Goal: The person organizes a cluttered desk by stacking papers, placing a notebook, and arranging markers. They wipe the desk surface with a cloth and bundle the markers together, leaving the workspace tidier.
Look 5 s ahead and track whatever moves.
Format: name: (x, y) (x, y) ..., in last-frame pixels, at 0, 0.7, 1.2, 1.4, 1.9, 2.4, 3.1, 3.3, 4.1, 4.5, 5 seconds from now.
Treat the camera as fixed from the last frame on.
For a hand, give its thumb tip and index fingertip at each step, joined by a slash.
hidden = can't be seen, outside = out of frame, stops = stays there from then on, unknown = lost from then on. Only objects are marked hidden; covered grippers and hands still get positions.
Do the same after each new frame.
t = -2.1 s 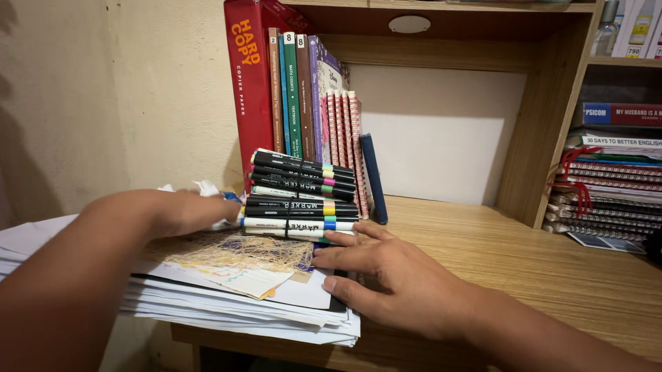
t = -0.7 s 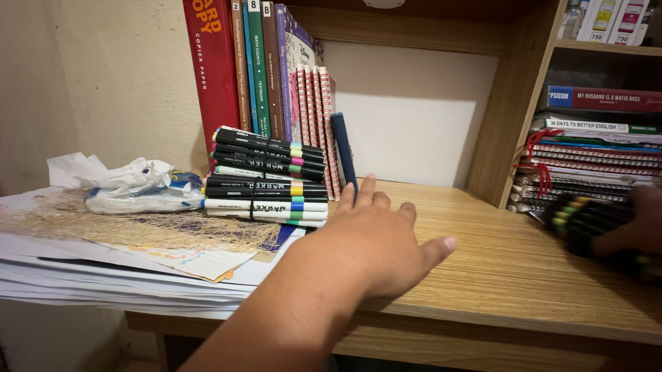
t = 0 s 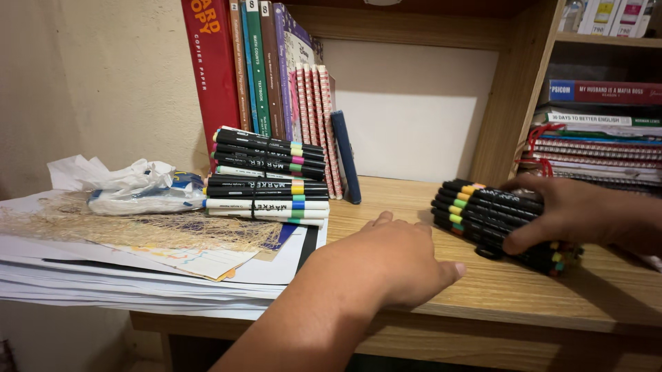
bundle of black markers: (502, 224) (401, 197) (383, 180) (392, 195) (421, 197) (440, 190) (434, 196) (435, 199) (446, 207) (446, 205) (417, 197)
left hand: (465, 268)/(418, 234) (373, 122)/(359, 149) (401, 123)/(365, 125) (431, 149)/(379, 131) (481, 150)/(376, 111) (493, 189)/(394, 152) (463, 179)/(389, 159) (469, 187)/(406, 178) (471, 184)/(398, 173) (481, 185)/(418, 187) (442, 170)/(378, 176)
right hand: (502, 250)/(504, 199) (419, 211)/(412, 153) (388, 214)/(406, 149) (385, 223)/(408, 156) (413, 207)/(398, 189) (428, 108)/(426, 113) (487, 125)/(426, 146) (482, 151)/(432, 164) (481, 170)/(436, 181) (469, 178)/(429, 181) (443, 174)/(405, 186)

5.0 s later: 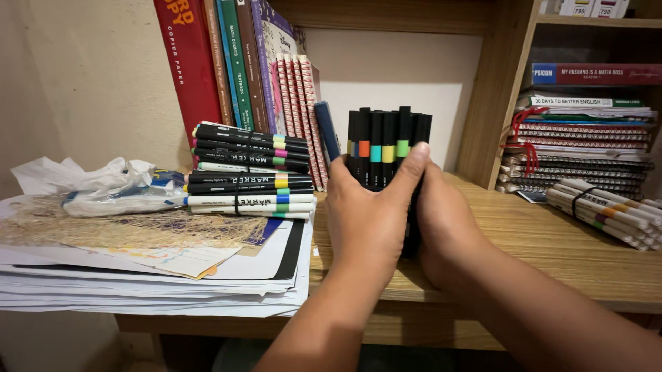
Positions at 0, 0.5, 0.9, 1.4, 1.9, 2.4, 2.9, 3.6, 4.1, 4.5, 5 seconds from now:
bundle of black markers: (389, 176) (400, 177) (379, 175) (280, 133) (301, 151) (340, 161) (352, 179) (382, 190) (392, 191) (395, 194) (406, 200)
single black marker: hidden hidden hidden (411, 235) (381, 172) (433, 210) (433, 217) (467, 217) (447, 190) hidden hidden
left hand: (419, 151)/(359, 161) (348, 112)/(365, 146) (418, 150)/(345, 142) (262, 69)/(263, 84) (284, 101)/(279, 109) (344, 115)/(309, 118) (355, 134)/(308, 142) (355, 134)/(333, 145) (372, 146)/(335, 151) (379, 148)/(328, 162) (405, 131)/(345, 135)
right hand: (424, 156)/(387, 170) (372, 231)/(395, 191) (349, 231)/(380, 185) (315, 195)/(354, 117) (387, 216)/(373, 195) (426, 197)/(408, 173) (419, 192)/(400, 179) (449, 190)/(442, 197) (444, 180)/(442, 188) (430, 161)/(419, 174) (430, 168)/(414, 188)

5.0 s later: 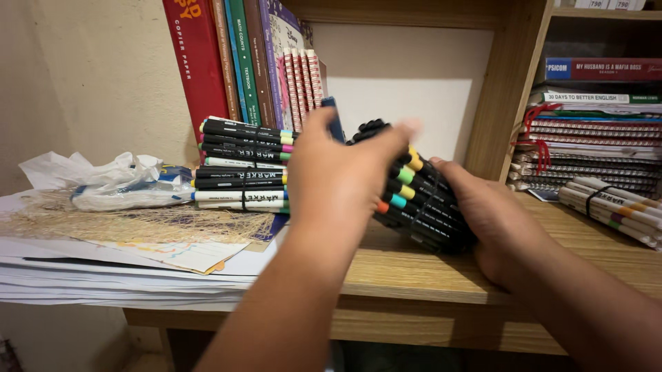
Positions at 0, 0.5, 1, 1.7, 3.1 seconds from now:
bundle of black markers: (414, 194) (316, 162) (230, 208) (232, 212) (229, 218)
left hand: (414, 123)/(352, 128) (291, 100)/(266, 111) (177, 134)/(188, 171) (194, 133)/(221, 168) (497, 212)/(461, 229)
right hand: (439, 161)/(422, 182) (393, 118)/(369, 144) (310, 160)/(311, 152) (305, 152)/(287, 174) unknown

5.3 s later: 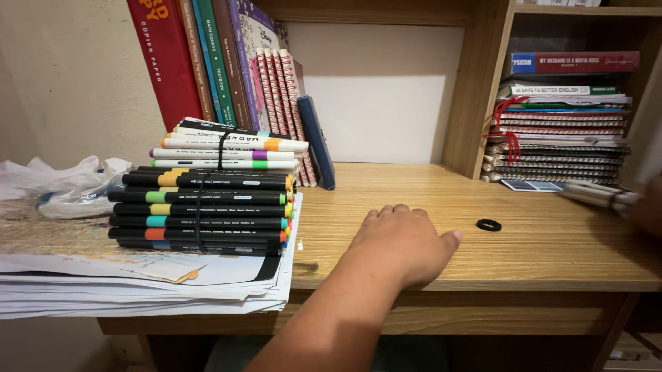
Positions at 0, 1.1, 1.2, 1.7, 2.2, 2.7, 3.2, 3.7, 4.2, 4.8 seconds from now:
white marker bundle with blue and yellow bands: hidden (214, 155) (209, 157) (194, 160) (232, 183) stops
blue and white photo strip: (538, 186) (538, 186) (538, 186) (538, 186) (538, 186) (538, 186) (507, 178) (564, 171) (562, 175) (542, 174)
left hand: (458, 232)/(413, 225) (465, 232)/(441, 215) (465, 232)/(439, 216) (451, 241)/(418, 231) (470, 246)/(427, 235) (458, 231)/(459, 236) (472, 184)/(470, 189) (507, 174)/(507, 180) (521, 170)/(519, 170) (508, 147)/(516, 151)

